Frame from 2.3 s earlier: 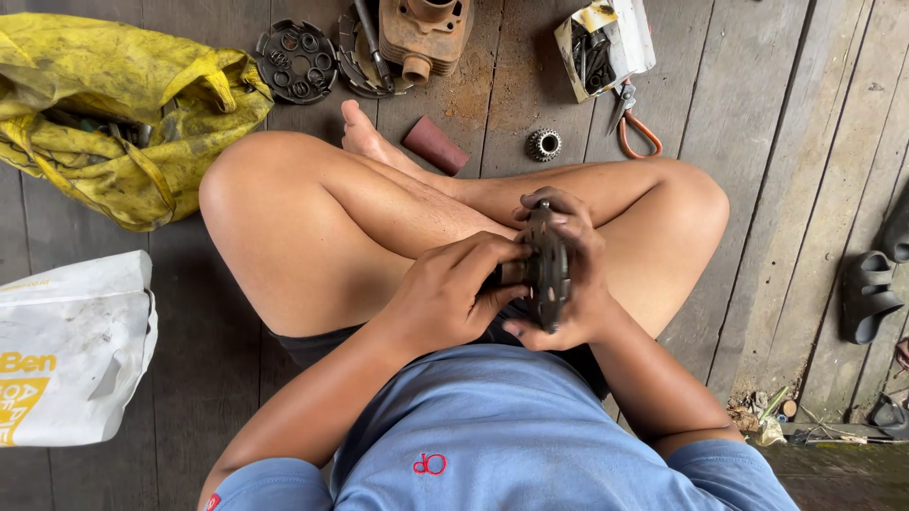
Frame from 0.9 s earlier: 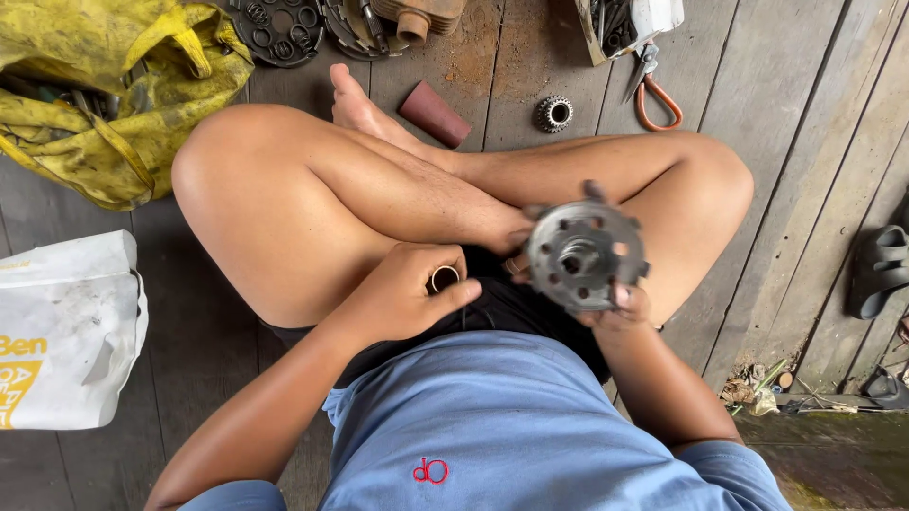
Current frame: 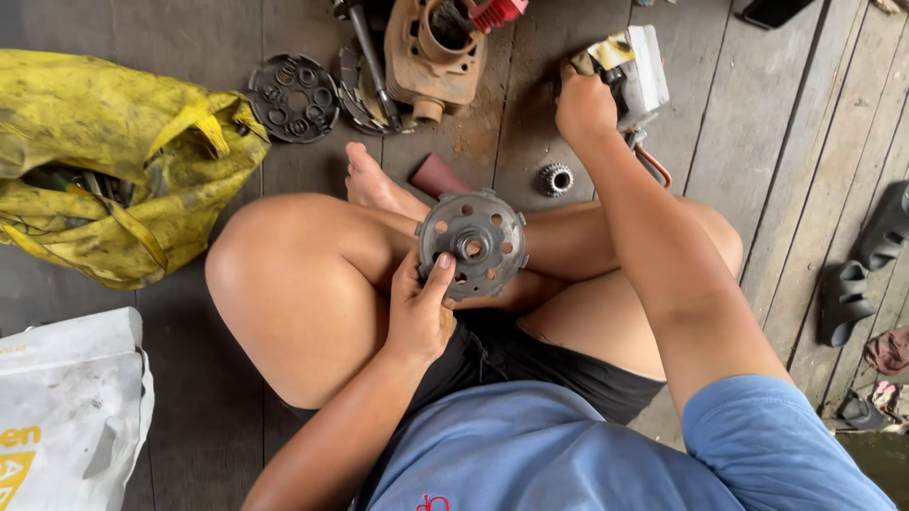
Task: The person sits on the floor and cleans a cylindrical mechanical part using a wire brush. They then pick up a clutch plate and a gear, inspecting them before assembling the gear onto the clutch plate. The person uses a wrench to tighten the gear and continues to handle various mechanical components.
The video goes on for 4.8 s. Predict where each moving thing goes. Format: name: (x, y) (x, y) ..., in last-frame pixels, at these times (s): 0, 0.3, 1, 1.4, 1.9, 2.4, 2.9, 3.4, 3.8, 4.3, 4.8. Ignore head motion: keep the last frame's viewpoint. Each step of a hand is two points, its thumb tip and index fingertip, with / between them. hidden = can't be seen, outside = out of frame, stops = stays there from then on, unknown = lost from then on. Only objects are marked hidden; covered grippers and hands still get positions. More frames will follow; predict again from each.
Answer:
perforated metal clutch plate with hub: (472, 246) (455, 235) (480, 258) (490, 281) (486, 270) (484, 275) (502, 286) stops
thin metal ring washer: hidden hidden (580, 272) (574, 285) (721, 290) (684, 297) hidden hidden hidden hidden hidden
left hand: (444, 260)/(451, 243) (430, 256)/(433, 230) (469, 261)/(466, 248) (479, 279)/(479, 273) (465, 286)/(471, 272) (476, 285)/(472, 279) (494, 293)/(495, 298) (492, 293)/(493, 302) (492, 297)/(491, 313) stops
right hand: (568, 101)/(568, 72) (569, 102)/(577, 74) (600, 265)/(596, 276) (586, 295)/(578, 288) (720, 319)/(735, 290) (652, 310)/(683, 271) (519, 305)/(533, 268) (535, 284)/(529, 271) (512, 302)/(519, 268) stops

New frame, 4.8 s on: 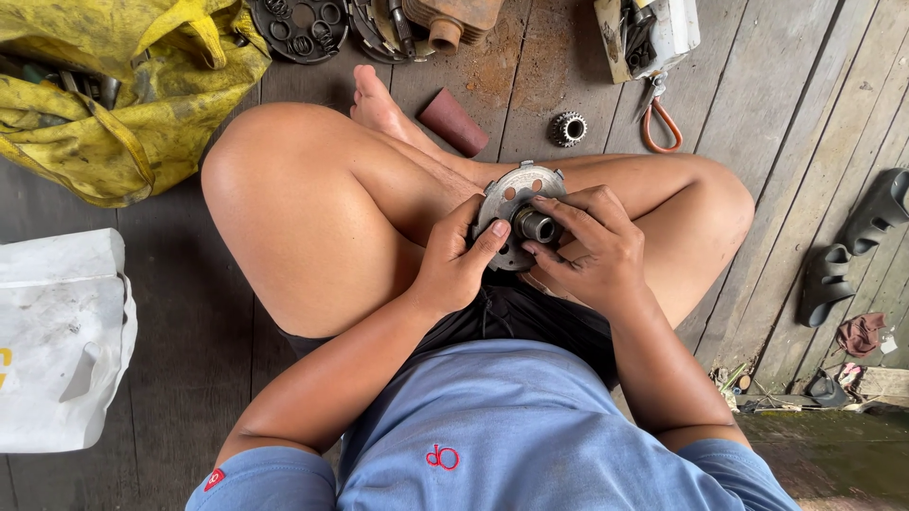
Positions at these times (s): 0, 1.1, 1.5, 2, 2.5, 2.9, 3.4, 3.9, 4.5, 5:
perforated metal clutch plate with hub: (518, 216) (505, 205) (482, 185) (492, 206) (496, 208) (500, 212) (490, 213) (495, 218) (496, 225) (488, 217)
small toothed steel gear: (570, 129) (570, 129) (571, 122) (605, 191) (534, 223) (511, 226) (507, 224) (508, 231) (509, 238) (506, 228)
left hand: (506, 223)/(503, 242) (486, 208)/(494, 203) (460, 198)/(471, 185) (454, 189)/(487, 189) (469, 207)/(501, 185) (463, 217)/(500, 211) (467, 213)/(503, 216) (482, 233)/(492, 251) (475, 198)/(481, 244) (490, 208)/(493, 233)
right hand: (527, 236)/(534, 200) (619, 163)/(634, 148) (570, 139)/(584, 114) (641, 180)/(609, 158) (530, 252)/(556, 197) (517, 242)/(525, 205) (544, 257)/(534, 164) (504, 218)/(469, 181) (495, 277)/(530, 204) (499, 241)/(512, 204)

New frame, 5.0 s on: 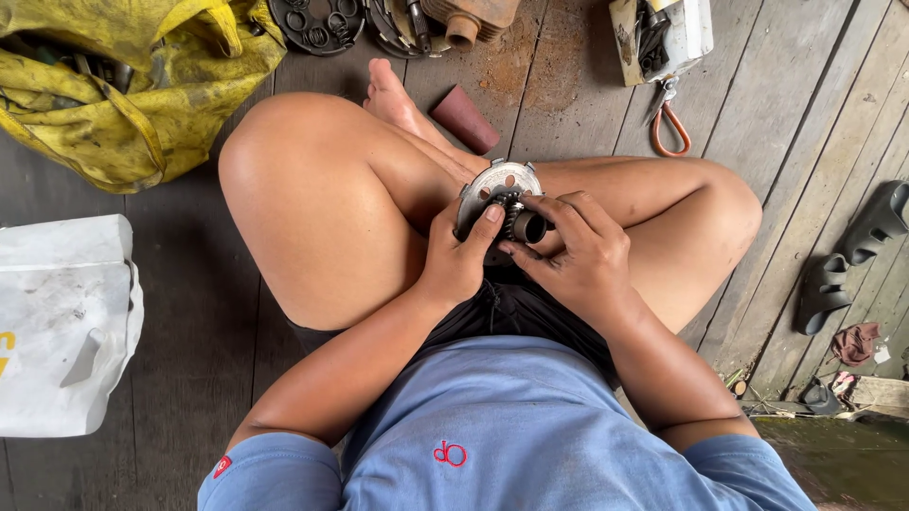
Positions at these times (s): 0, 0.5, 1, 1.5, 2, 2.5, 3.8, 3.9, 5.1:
perforated metal clutch plate with hub: (498, 209) (496, 204) (515, 217) (518, 211) (526, 215) (514, 209) (529, 221) (532, 222) (549, 248)
small toothed steel gear: (517, 220) (516, 214) (538, 229) (536, 221) (547, 229) (538, 225) (581, 247) (594, 263) (707, 276)
left hand: (501, 199)/(502, 225) (508, 206)/(503, 222) (529, 216)/(513, 235) (529, 210)/(516, 236) (542, 205)/(526, 238) (530, 208)/(510, 232) (530, 216)/(530, 217) (523, 216)/(519, 220) (538, 271)/(529, 269)
right hand: (508, 234)/(523, 197) (522, 230)/(537, 206) (542, 247)/(559, 221) (536, 232)/(554, 224) (543, 241)/(558, 222) (542, 250)/(560, 215) (563, 270)/(600, 229) (588, 292)/(626, 244) (648, 244)/(533, 213)

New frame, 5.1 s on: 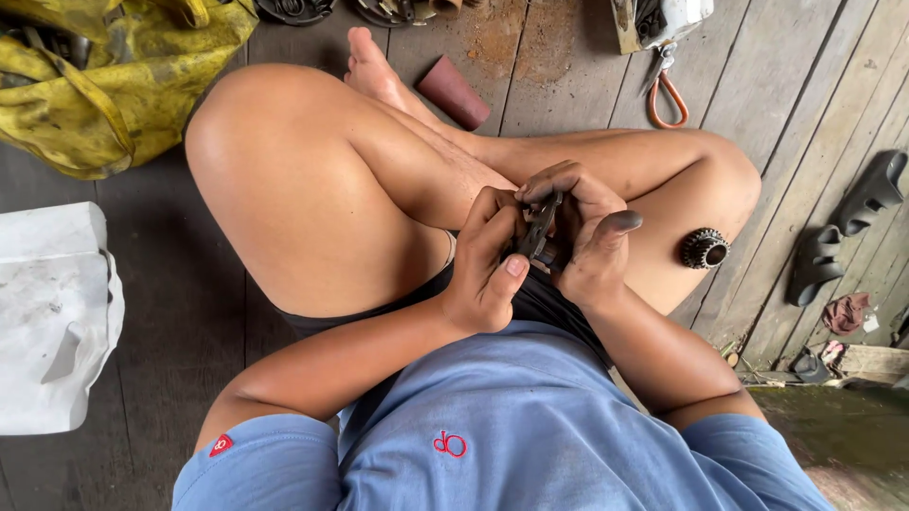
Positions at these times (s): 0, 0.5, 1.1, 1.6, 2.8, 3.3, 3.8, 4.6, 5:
perforated metal clutch plate with hub: (538, 231) (524, 244) (494, 233) (454, 192) (236, 98) (203, 53) outside (422, 107) (429, 122)
curved metal hook wrench: hidden hidden hidden hidden hidden hidden outside (765, 154) (518, 149)
left hand: (527, 256)/(518, 253) (505, 279)/(505, 268) (475, 209)/(507, 168) (414, 168)/(455, 116) (101, 109)/outside (62, 140)/(126, 22) (82, 59)/outside (380, 106)/(425, 68) (396, 125)/(426, 99)
right hand: (642, 225)/(523, 195) (602, 247)/(514, 219) (550, 280)/(509, 145) (593, 82)/(589, 50) outside unknown

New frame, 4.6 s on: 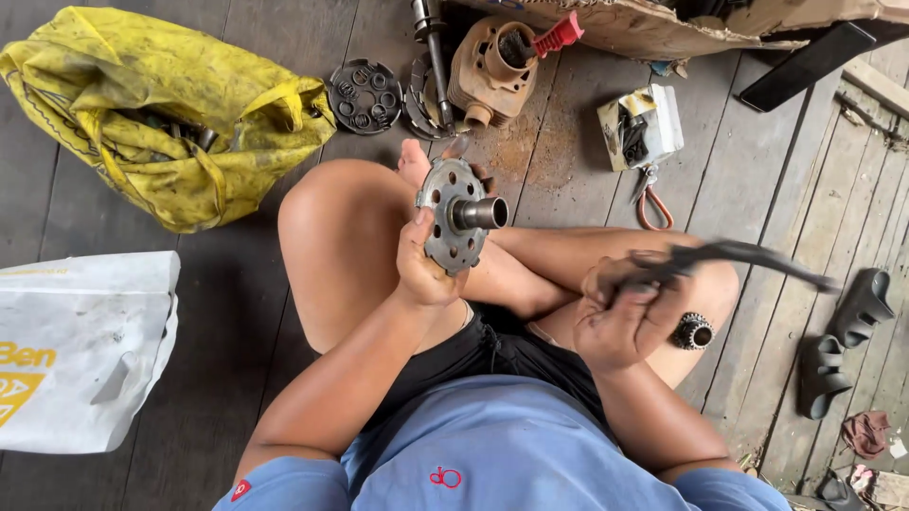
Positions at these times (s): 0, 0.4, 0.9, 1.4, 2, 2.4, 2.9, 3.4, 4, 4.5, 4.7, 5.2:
perforated metal clutch plate with hub: (454, 216) (459, 227) (456, 225) (453, 221) (468, 230) (466, 235) (471, 238) (471, 247) (465, 243) stops
curved metal hook wrench: (710, 258) (526, 251) (560, 282) (604, 287) (495, 284) (604, 335) (589, 319) (527, 296) (563, 311) (570, 289) (527, 269) (532, 295)
left hand: (424, 214)/(458, 190) (434, 228)/(458, 210) (429, 226)/(452, 209) (417, 216)/(438, 200) (418, 184)/(497, 179) (423, 223)/(496, 178) (432, 225)/(506, 197) (432, 229)/(506, 203) (425, 219)/(488, 191) (432, 223)/(474, 187) (428, 219)/(463, 189) (420, 202)/(487, 176)
right hand: (632, 287)/(623, 256) (556, 278)/(549, 253) (549, 289)/(545, 257) (552, 305)/(541, 298) (527, 308)/(532, 312) (557, 315)/(550, 299) (550, 294)/(537, 281) (555, 315)/(545, 311) (582, 318)/(563, 320) (579, 285)/(565, 318) (550, 275)/(542, 312) (549, 318)/(542, 303)

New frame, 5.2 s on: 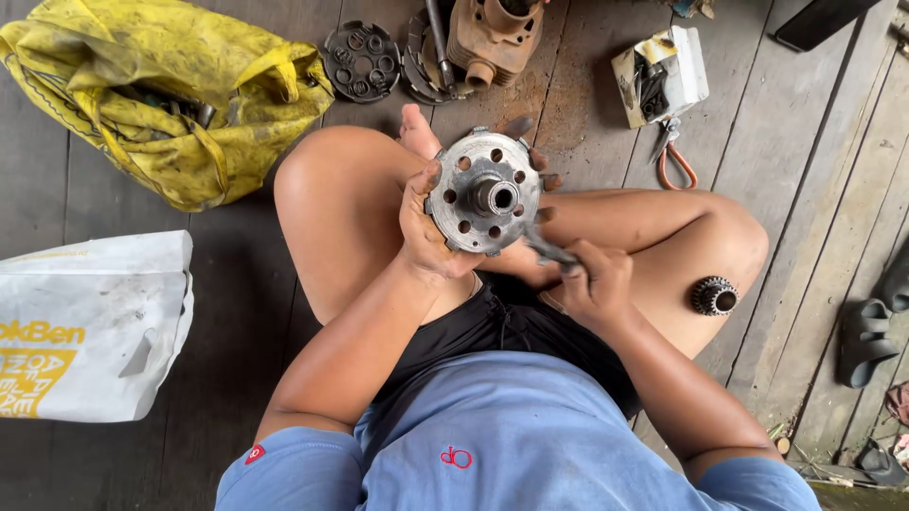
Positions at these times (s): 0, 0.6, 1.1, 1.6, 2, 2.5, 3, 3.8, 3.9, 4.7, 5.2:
perforated metal clutch plate with hub: (483, 193) (487, 199) (484, 195) (479, 185) (505, 212) (520, 237) (510, 232) (501, 213) (498, 210) (494, 230) (466, 198)
curved metal hook wrench: (554, 253) (590, 234) (563, 228) (589, 132) (567, 132) stops
left hand: (434, 153)/(508, 124) (448, 202)/(506, 134) (440, 183)/(493, 137) (452, 159)/(486, 141) (516, 220)/(526, 136) (544, 295)/(541, 168) (542, 292)/(528, 166) (500, 256)/(522, 145) (497, 252)/(515, 144) (421, 207)/(442, 157) (418, 173)/(474, 138)
right hand: (572, 277)/(565, 262) (619, 265)/(582, 280) (595, 259)/(586, 282) (599, 154)/(617, 151) (535, 240)/(535, 208) (542, 266)/(537, 225) (556, 239)/(537, 216) (515, 251)/(528, 212) (510, 238)/(526, 220) (529, 212)/(548, 181) (628, 150)/(678, 113)

